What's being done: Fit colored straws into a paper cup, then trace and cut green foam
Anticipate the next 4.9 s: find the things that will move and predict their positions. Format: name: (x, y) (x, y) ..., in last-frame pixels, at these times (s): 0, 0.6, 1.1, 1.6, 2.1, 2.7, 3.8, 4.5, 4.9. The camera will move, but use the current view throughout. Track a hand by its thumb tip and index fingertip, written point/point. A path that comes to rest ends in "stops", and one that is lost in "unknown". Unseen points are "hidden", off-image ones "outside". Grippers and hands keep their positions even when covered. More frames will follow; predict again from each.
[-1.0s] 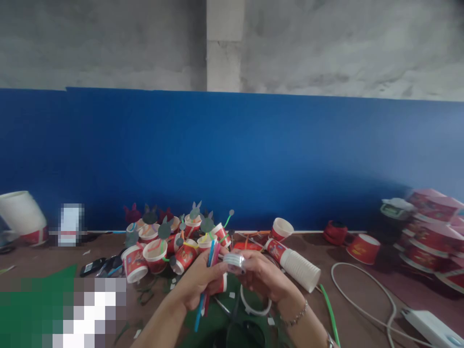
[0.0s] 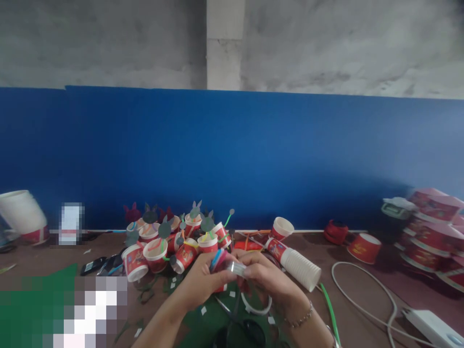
bundle of blue and pink straws: (214, 266) (214, 266) (217, 270) (215, 268) (206, 274) (216, 268) stops
left hand: (239, 273)/(237, 270) (239, 269)/(240, 260) (242, 279)/(242, 273) (241, 275)/(240, 273) (233, 261)/(232, 254) (239, 270)/(241, 261) stops
right hand: (242, 273)/(239, 281) (235, 264)/(239, 273) (241, 273)/(242, 284) (240, 272)/(239, 282) (243, 269)/(235, 272) (236, 266)/(231, 273) (236, 269)/(236, 276) stops

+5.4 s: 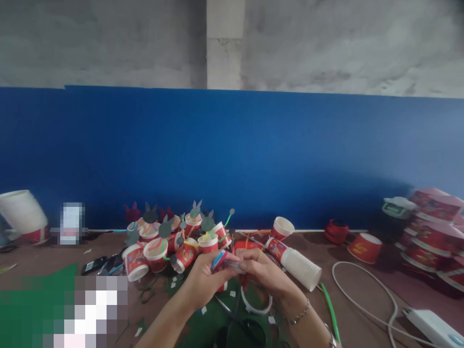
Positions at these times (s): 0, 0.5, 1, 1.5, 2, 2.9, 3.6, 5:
bundle of blue and pink straws: (215, 267) (214, 267) (215, 267) (215, 267) (215, 268) (213, 283) (207, 258) (219, 295)
small roll of clear tape: (234, 267) (234, 267) (235, 267) (235, 267) (235, 268) (236, 259) (232, 257) (246, 268)
left hand: (241, 270)/(240, 264) (238, 270)/(239, 263) (238, 269)/(239, 262) (239, 272)/(239, 264) (240, 272)/(241, 265) (226, 244)/(220, 258) (224, 251)/(222, 255) (239, 270)/(240, 284)
right hand: (236, 265)/(240, 276) (239, 265)/(239, 274) (239, 264)/(238, 273) (238, 265)/(239, 275) (238, 266)/(237, 275) (231, 258)/(227, 254) (233, 262)/(227, 259) (237, 243)/(238, 246)

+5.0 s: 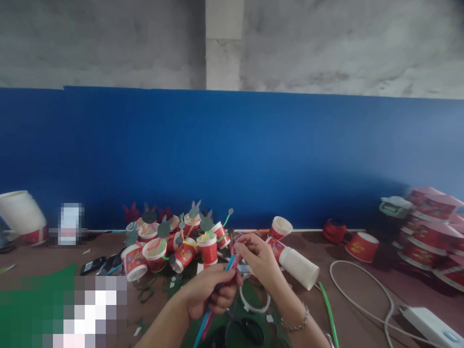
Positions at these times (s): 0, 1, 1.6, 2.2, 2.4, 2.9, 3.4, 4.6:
bundle of blue and pink straws: (218, 294) (215, 287) (214, 288) (215, 283) (215, 283) (217, 280) (218, 278) (215, 274)
left hand: (237, 269)/(238, 283) (234, 254)/(227, 270) (235, 259)/(230, 274) (237, 262)/(233, 272) (237, 263)/(233, 272) (233, 263)/(235, 271) (235, 263)/(236, 273) (230, 255)/(227, 271)
right hand: (236, 243)/(236, 245) (237, 249)/(237, 258) (237, 252)/(238, 262) (233, 262)/(234, 269) (232, 261)/(234, 268) (230, 259)/(235, 269) (230, 260)/(231, 257) (240, 244)/(236, 253)

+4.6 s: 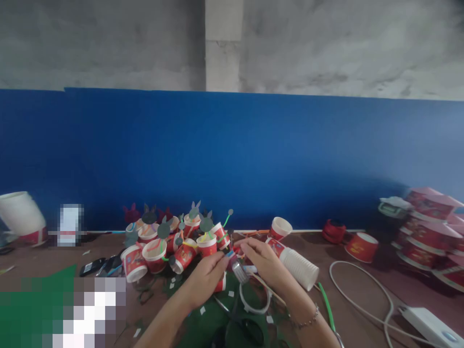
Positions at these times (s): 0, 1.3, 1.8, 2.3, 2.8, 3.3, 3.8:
bundle of blue and pink straws: (215, 275) (210, 271) (218, 287) (220, 295) (217, 291) (210, 274) (211, 272)
small roll of clear tape: (239, 272) (234, 259) (237, 258) (236, 259) (233, 258) stops
left hand: (230, 255)/(227, 271) (222, 246)/(218, 265) (238, 272)/(232, 298) (245, 288)/(235, 313) (238, 273)/(233, 296) (225, 250)/(222, 263) (224, 249)/(217, 263)
right hand: (240, 244)/(236, 254) (233, 267)/(233, 273) (236, 275)/(241, 276) (241, 260)/(237, 266) (230, 262)/(227, 267) (228, 258)/(233, 272) (231, 256)/(236, 268)

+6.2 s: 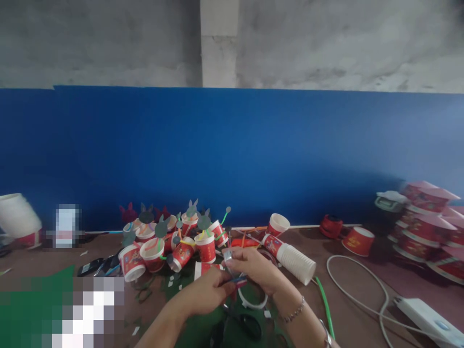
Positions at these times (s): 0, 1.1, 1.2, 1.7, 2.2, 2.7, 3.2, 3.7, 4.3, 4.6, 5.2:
bundle of blue and pink straws: (220, 289) (207, 281) (207, 278) (207, 268) (208, 268) (208, 270) (218, 284) (222, 291) (218, 286) (209, 281) (211, 268)
left hand: (239, 284)/(239, 297) (228, 260)/(221, 271) (225, 255)/(219, 268) (222, 246)/(217, 263) (222, 247)/(220, 263) (223, 254)/(221, 271) (237, 279)/(235, 296) (241, 288)/(237, 306) (235, 281)/(234, 298) (231, 268)/(224, 284) (225, 251)/(220, 265)

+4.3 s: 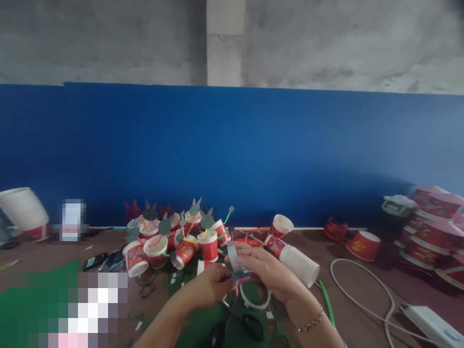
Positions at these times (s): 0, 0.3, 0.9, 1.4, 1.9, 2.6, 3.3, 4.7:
bundle of blue and pink straws: (221, 285) (213, 279) (214, 267) (215, 264) (214, 263) (214, 263) (216, 266) (198, 254)
small roll of clear tape: (235, 258) (234, 262) (236, 262) (240, 261) (238, 261) (231, 268) (231, 283) (245, 265)
left hand: (238, 281)/(237, 297) (235, 268)/(228, 283) (229, 250)/(223, 264) (227, 250)/(223, 262) (226, 249)/(221, 259) (228, 256)/(229, 263) (227, 266)/(225, 271) (211, 252)/(217, 251)
right hand: (236, 259)/(229, 266) (232, 273)/(228, 276) (234, 264)/(233, 277) (238, 258)/(246, 280) (237, 257)/(246, 279) (234, 259)/(232, 249) (232, 264)/(232, 265) (226, 342)/(229, 306)

